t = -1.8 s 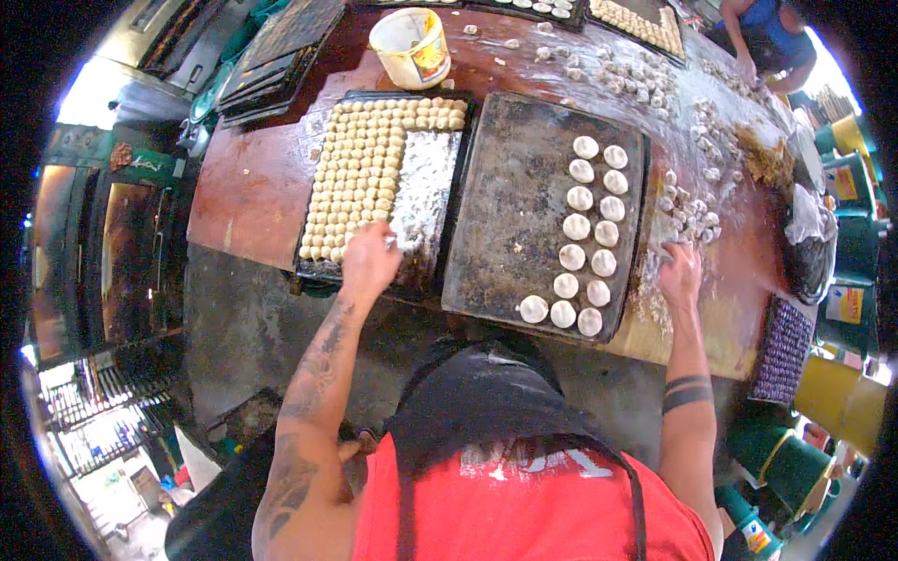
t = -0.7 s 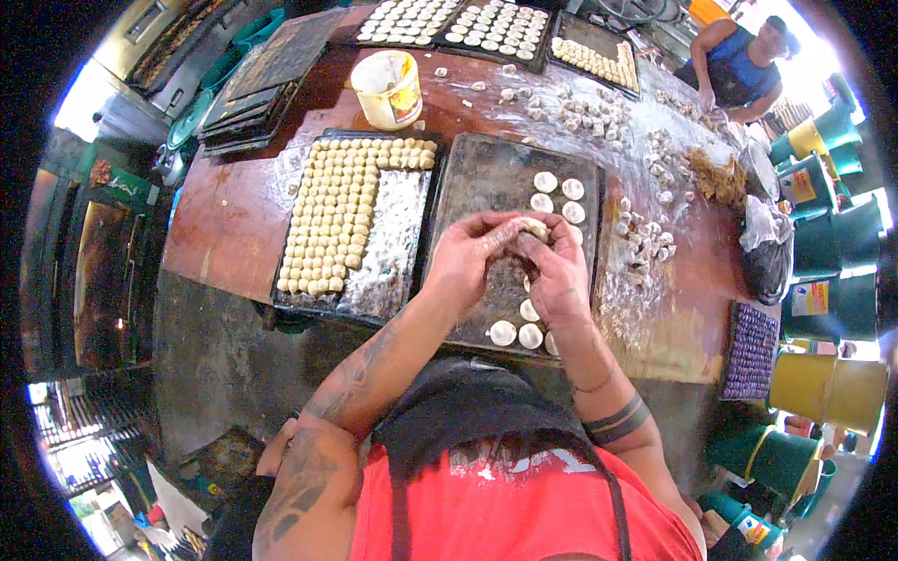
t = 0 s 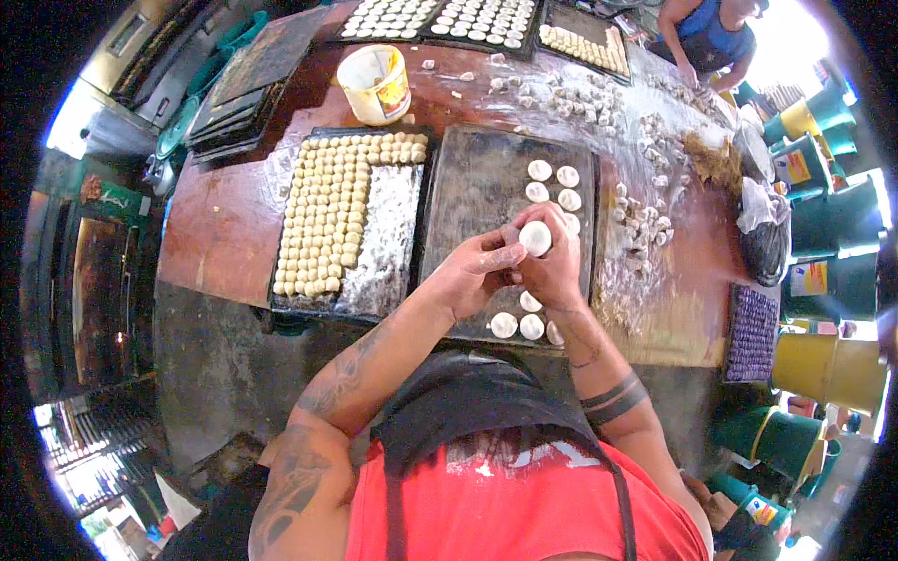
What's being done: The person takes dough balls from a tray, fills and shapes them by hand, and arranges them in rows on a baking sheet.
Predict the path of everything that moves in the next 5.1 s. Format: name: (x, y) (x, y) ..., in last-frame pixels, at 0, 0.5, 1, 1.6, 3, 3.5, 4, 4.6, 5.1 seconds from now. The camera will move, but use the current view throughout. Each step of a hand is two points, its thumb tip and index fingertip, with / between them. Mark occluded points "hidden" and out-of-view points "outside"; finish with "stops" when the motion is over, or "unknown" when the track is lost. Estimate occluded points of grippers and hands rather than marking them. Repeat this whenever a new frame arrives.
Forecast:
white dough bun: (535, 238) (502, 295) stops
white dough bun: hidden hidden (647, 270) (505, 224) (507, 232) (501, 264) stops
white dough bun: hidden hidden hidden hidden hidden hidden (632, 261) (497, 225) (528, 206)
left hand: (521, 248)/(528, 242) (469, 269)/(457, 237) (354, 254)/(351, 247) (499, 229)/(495, 212) (505, 233)/(505, 222) (468, 275)/(460, 239) (394, 247)/(394, 237) (497, 226)/(502, 213) (512, 226)/(510, 202)
right hand: (508, 243)/(521, 218) (512, 303)/(512, 281) (645, 276)/(653, 262) (512, 238)/(508, 217) (489, 249)/(498, 228) (501, 283)/(503, 251) (626, 277)/(630, 265) (512, 237)/(512, 216) (529, 217)/(532, 192)

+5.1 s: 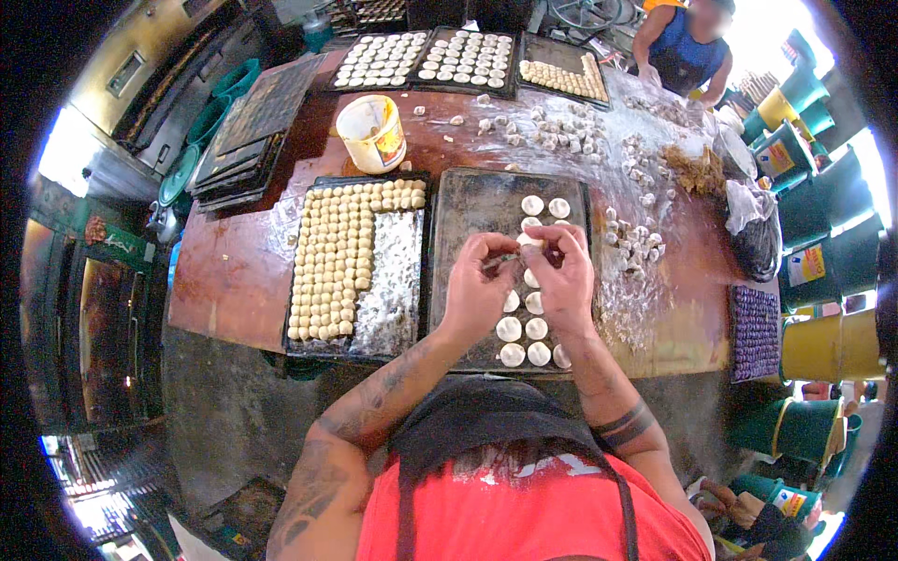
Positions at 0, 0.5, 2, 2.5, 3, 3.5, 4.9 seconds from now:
white dough bun: (528, 240) (531, 275) (508, 272) stops
white dough bun: hidden hidden (599, 274) (481, 252) (506, 238) (533, 277) (511, 244)
yellow filling ball: hidden hidden (391, 273) (480, 249) hidden hidden hidden
left hand: (515, 260)/(511, 238) (532, 281)/(539, 272) (394, 272)/(393, 265) (474, 256)/(475, 239) (497, 251)/(495, 239) (532, 280)/(539, 277) (395, 252)/(390, 245)
right hand: (529, 250)/(531, 227) (516, 279)/(522, 261) (594, 278)/(591, 279) (495, 269)/(490, 221) (515, 241)/(519, 226) (520, 285)/(526, 268) (618, 283)/(614, 288)

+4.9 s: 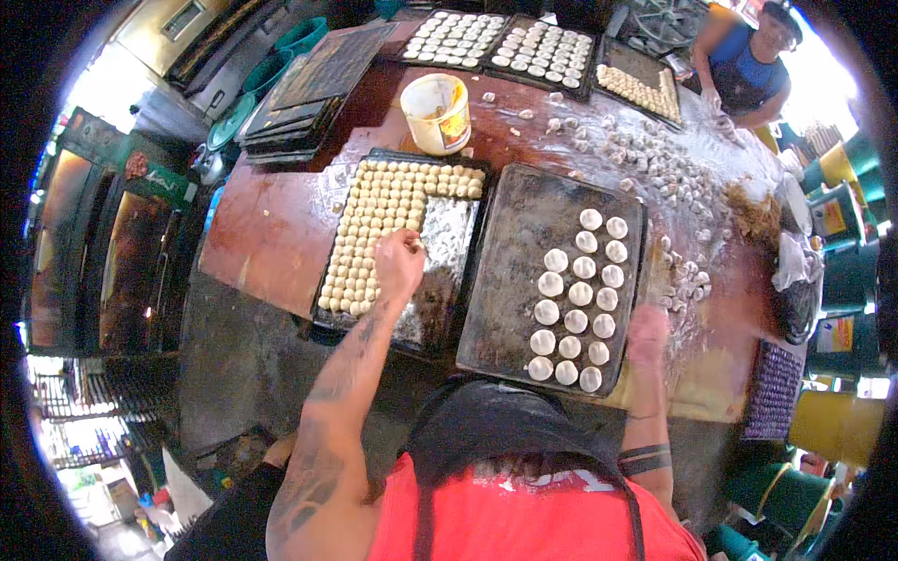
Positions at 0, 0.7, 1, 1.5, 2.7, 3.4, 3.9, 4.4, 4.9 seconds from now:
white dough bun: hidden (492, 268) (512, 254) (540, 286) (538, 234) stops
white dough bun: hidden hidden hidden hidden (647, 253) (510, 281) (543, 277) (557, 294) (546, 214)
yellow filling ball: (417, 244) (495, 263) hidden hidden hidden hidden hidden hidden hidden
left hand: (420, 247)/(416, 239) (480, 266)/(483, 253) (500, 266)/(500, 258) (548, 285)/(552, 277) (392, 261)/(389, 250) (505, 281)/(508, 266) (527, 288)/(521, 258) (554, 295)/(560, 285) (534, 287)/(511, 260)
right hand: (641, 307)/(636, 311) (493, 280)/(492, 267) (519, 259)/(520, 242) (525, 300)/(528, 274) (647, 251)/(645, 243) (516, 295)/(522, 271) (543, 278)/(547, 267) (539, 308)/(545, 283) (550, 214)/(553, 198)

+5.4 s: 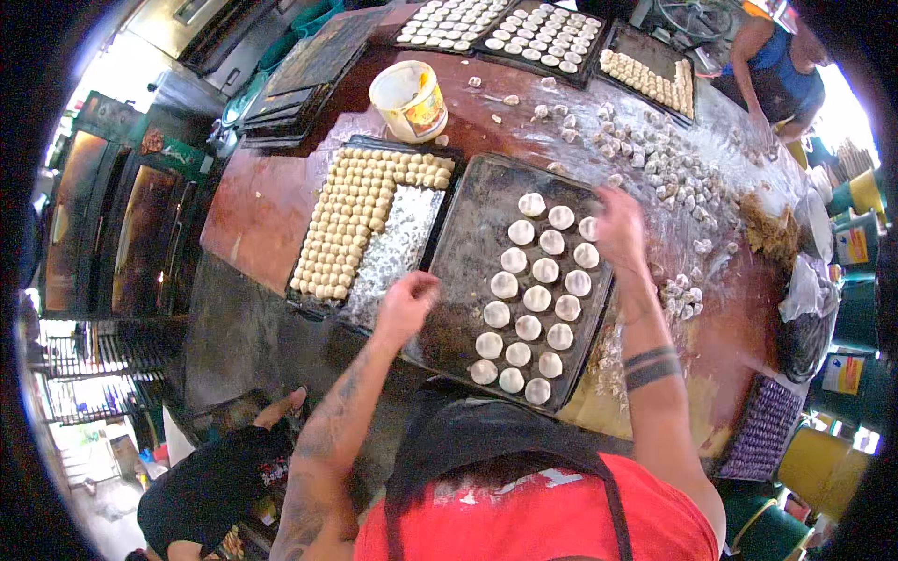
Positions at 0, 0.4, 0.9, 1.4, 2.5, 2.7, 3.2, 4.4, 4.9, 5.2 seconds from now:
white dough bun: hidden (684, 293) (460, 279) (451, 288) (462, 357) (455, 363) stops
white dough bun: hidden hidden hidden hidden hidden hidden (646, 326) (481, 281) (466, 307) (458, 295)
yellow filling ball: hidden (375, 224) (408, 244) (466, 280) hidden hidden hidden hidden hidden hidden
left hand: (434, 291)/(433, 284) (374, 225)/(374, 218) (461, 278)/(466, 267) (450, 288)/(461, 277) (449, 342)/(455, 308) (437, 315)/(440, 280) (383, 252)/(381, 245) (475, 282)/(480, 270) (478, 303)/(491, 282) (457, 294)/(464, 281)
right hand: (600, 206)/(600, 186) (671, 301)/(677, 288) (470, 288)/(469, 268) (453, 287)/(466, 271) (475, 355)/(482, 341) (472, 373)/(470, 355) (633, 338)/(646, 328) (480, 284)/(484, 266) (455, 315)/(454, 283) (444, 320)/(460, 283)

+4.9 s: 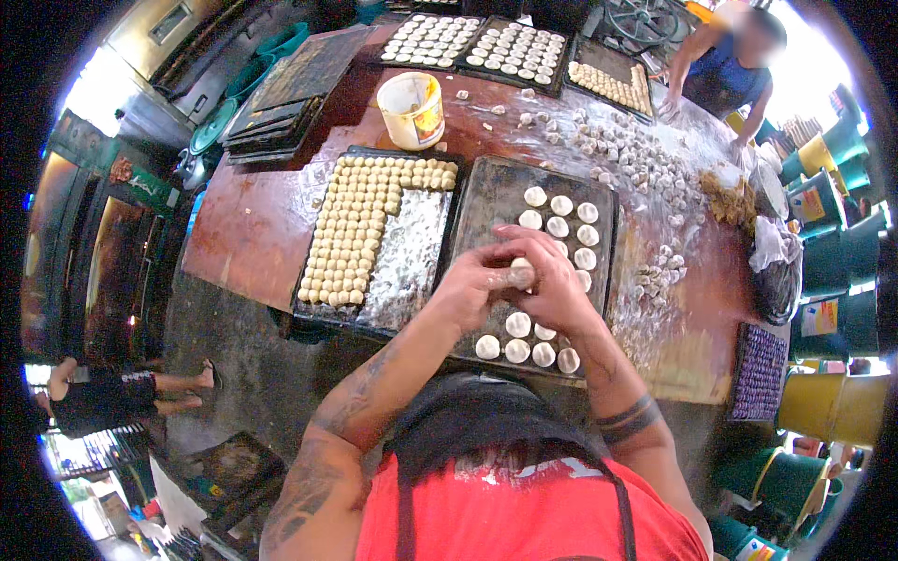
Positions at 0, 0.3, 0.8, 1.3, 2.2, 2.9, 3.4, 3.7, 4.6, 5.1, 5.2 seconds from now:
white dough bun: (521, 272) (500, 269) (455, 342) stops
white dough bun: hidden hidden hidden (636, 295) (514, 272) (509, 266) (498, 289) (489, 316) stops
white dough bun: hidden hidden hidden hidden hidden hidden hidden hidden (641, 309) (492, 269) (515, 268)
yellow filling ball: hidden hidden hidden (363, 283) (517, 268) hidden hidden hidden hidden hidden hidden
left hand: (527, 270)/(530, 255) (497, 270)/(497, 261) (419, 305)/(412, 281) (367, 284)/(361, 282) (504, 270)/(506, 256) (513, 267)/(514, 252) (492, 298)/(492, 284) (456, 304)/(452, 274) (373, 269)/(369, 263) (496, 268)/(498, 257) (505, 267)/(508, 255)
right hand: (503, 286)/(504, 254) (484, 298)/(495, 263) (473, 354)/(460, 326) (638, 307)/(641, 291) (512, 291)/(515, 259) (506, 285)/(509, 249) (500, 296)/(507, 282) (503, 331)/(495, 306) (639, 295)/(637, 290) (509, 280)/(507, 255) (515, 279)/(521, 251)

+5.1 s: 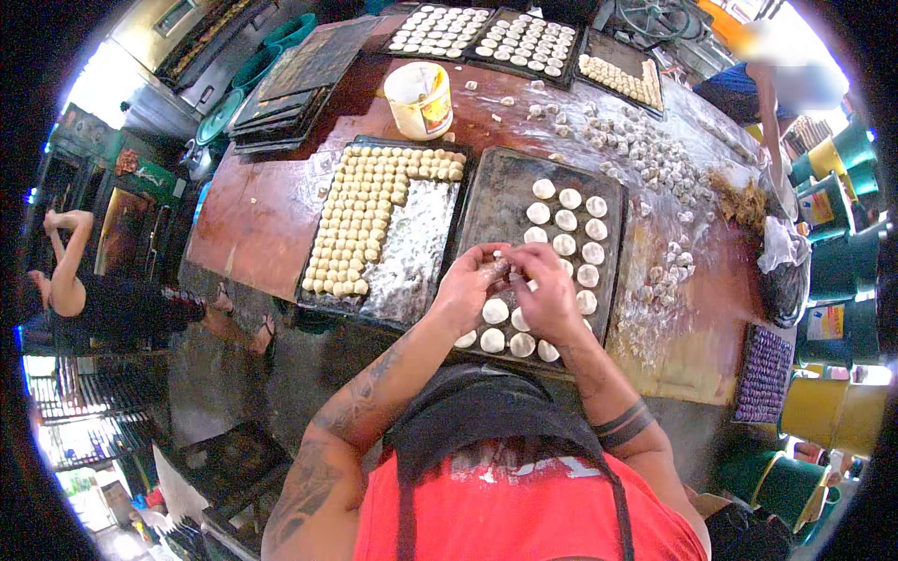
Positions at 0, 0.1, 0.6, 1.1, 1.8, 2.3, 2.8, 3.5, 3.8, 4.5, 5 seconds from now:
white dough bun: (500, 261) (523, 260) (527, 237) (515, 271) (459, 308) stops
white dough bun: hidden hidden hidden hidden hidden (658, 307) (511, 254) (528, 237) (522, 264) (499, 283) (499, 285)
left hand: (503, 260)/(506, 249) (512, 259)/(515, 247) (520, 244)/(518, 231) (509, 275)/(514, 268) (434, 293)/(432, 279) (371, 253)/(367, 247) (506, 259)/(509, 247) (520, 248)/(517, 232) (521, 259)/(524, 247) (466, 281)/(456, 252) (398, 261)/(397, 252)
right hand: (516, 273)/(515, 247) (523, 272)/(529, 243) (533, 254)/(532, 235) (500, 282)/(508, 260) (481, 318)/(475, 296) (662, 298)/(656, 296) (513, 265)/(515, 247) (531, 249)/(532, 231) (506, 277)/(508, 244) (511, 290)/(511, 266) (649, 273)/(653, 254)

